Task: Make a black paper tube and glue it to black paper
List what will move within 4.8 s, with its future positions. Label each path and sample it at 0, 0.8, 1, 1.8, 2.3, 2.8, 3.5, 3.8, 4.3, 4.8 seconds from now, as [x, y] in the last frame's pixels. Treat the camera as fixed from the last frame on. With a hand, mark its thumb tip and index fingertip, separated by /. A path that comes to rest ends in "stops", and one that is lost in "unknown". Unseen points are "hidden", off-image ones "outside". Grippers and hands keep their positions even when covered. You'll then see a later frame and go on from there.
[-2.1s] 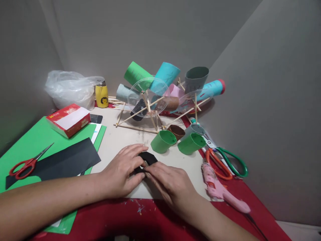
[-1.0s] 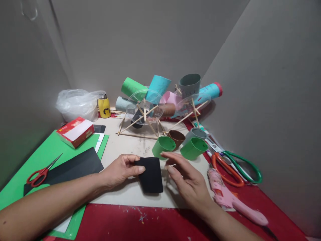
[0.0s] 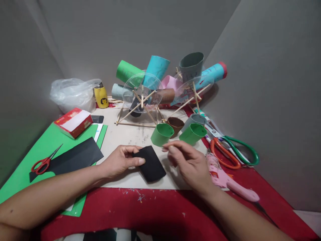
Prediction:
black paper tube: [150, 164] [150, 149] [151, 150] [149, 153] [151, 154] [149, 155] [151, 154] [152, 158] [152, 154] [153, 157]
left hand: [147, 162]/[140, 163] [141, 149]/[140, 145] [137, 146]/[135, 145] [143, 162]/[140, 176] [138, 163]/[144, 158] [139, 156]/[136, 166] [134, 171]/[143, 174] [134, 174]/[143, 175] [141, 176]/[142, 176] [140, 164]/[133, 174]
right hand: [168, 148]/[163, 150] [157, 153]/[163, 165] [158, 153]/[162, 163] [160, 153]/[165, 165] [162, 152]/[162, 156] [160, 160]/[157, 163] [157, 165]/[150, 164] [162, 172]/[151, 161] [158, 162]/[153, 149] [164, 151]/[160, 145]

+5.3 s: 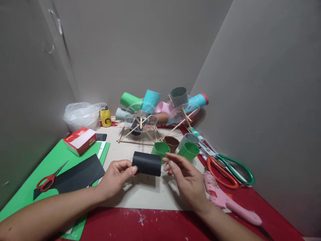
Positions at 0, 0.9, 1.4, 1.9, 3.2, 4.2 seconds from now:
left hand: [139, 168]/[136, 176] [142, 170]/[141, 170] [141, 171]/[142, 161] [138, 166]/[139, 172] [138, 167]/[139, 170] [139, 168]/[134, 179]
right hand: [169, 163]/[164, 156] [158, 170]/[165, 184] [159, 167]/[165, 179] [158, 167]/[163, 177] [161, 168]/[166, 181] [159, 170]/[165, 184]

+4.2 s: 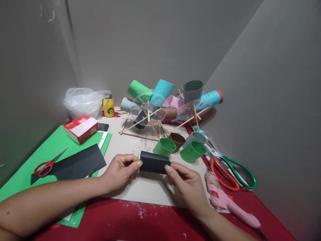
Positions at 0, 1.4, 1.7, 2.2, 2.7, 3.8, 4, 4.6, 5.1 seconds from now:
left hand: [144, 162]/[137, 173] [144, 168]/[145, 169] [146, 163]/[142, 171] [146, 162]/[142, 168] [145, 159]/[146, 167] [143, 173]/[148, 178] [143, 172]/[147, 179] [144, 168]/[149, 173] [140, 180]/[146, 180]
right hand: [165, 166]/[170, 181] [167, 165]/[172, 180] [164, 170]/[166, 182] [161, 172]/[164, 184] [160, 172]/[162, 180] [159, 173]/[155, 177] [159, 174]/[155, 174] [158, 173]/[155, 176] [179, 162]/[169, 155]

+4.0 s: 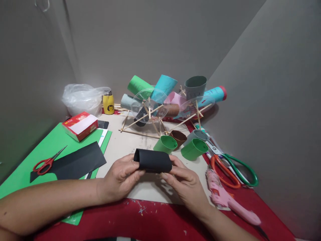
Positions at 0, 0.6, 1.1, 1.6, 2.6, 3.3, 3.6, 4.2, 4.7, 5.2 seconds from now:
black paper tube: [153, 161] [152, 160] [154, 167] [155, 165] [150, 167] [148, 168] [150, 166] [151, 167] [152, 169] [152, 170]
pink hot glue gun: [226, 197] [226, 197] [226, 197] [226, 197] [228, 202] [203, 199] [186, 198] [174, 193] [172, 192] [171, 192]
left hand: [143, 171]/[148, 177] [144, 166]/[150, 171] [141, 178]/[146, 178] [142, 177]/[145, 183] [147, 165]/[149, 170] [143, 164]/[139, 170] [148, 160]/[138, 172] [151, 170]/[157, 171] [150, 173]/[158, 172] [147, 174]/[158, 173]
right hand: [160, 173]/[155, 172] [159, 171]/[155, 174] [180, 160]/[170, 153] [173, 161]/[159, 152] [236, 216]/[231, 199] unknown

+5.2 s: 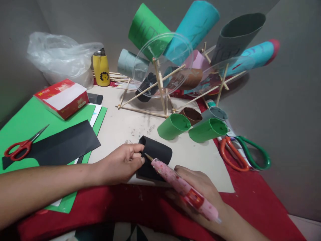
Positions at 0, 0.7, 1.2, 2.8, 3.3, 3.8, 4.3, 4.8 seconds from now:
pink hot glue gun: [181, 186] [185, 188] [189, 189] hidden hidden [245, 211] stops
left hand: [149, 161]/[163, 160] [150, 160]/[161, 158] [152, 160]/[156, 156] [151, 160]/[155, 156] [150, 158]/[156, 154] [149, 157]/[152, 157] [153, 161]/[158, 154] [156, 160]/[162, 153]
right hand: [167, 186]/[169, 186] [170, 185]/[172, 190] [174, 185]/[164, 174] unknown

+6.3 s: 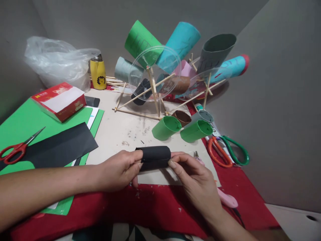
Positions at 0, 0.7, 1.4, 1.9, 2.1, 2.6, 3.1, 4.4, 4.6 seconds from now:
black paper tube: [154, 157] [154, 159] [157, 162] stops
left hand: [144, 166]/[146, 174] [144, 168]/[143, 179] [140, 176]/[145, 179] [151, 178]/[152, 177] [150, 174]/[147, 179] [151, 171]/[144, 175] [151, 163]/[137, 176] [154, 163]/[137, 176] [156, 171]/[146, 167]
right hand: [170, 160]/[169, 164] [169, 161]/[169, 167] [171, 162]/[179, 160] [172, 163]/[179, 163] [172, 163]/[179, 163] [173, 164]/[180, 163] [181, 159]/[172, 159] [161, 172]/[154, 167] [161, 170]/[159, 173]

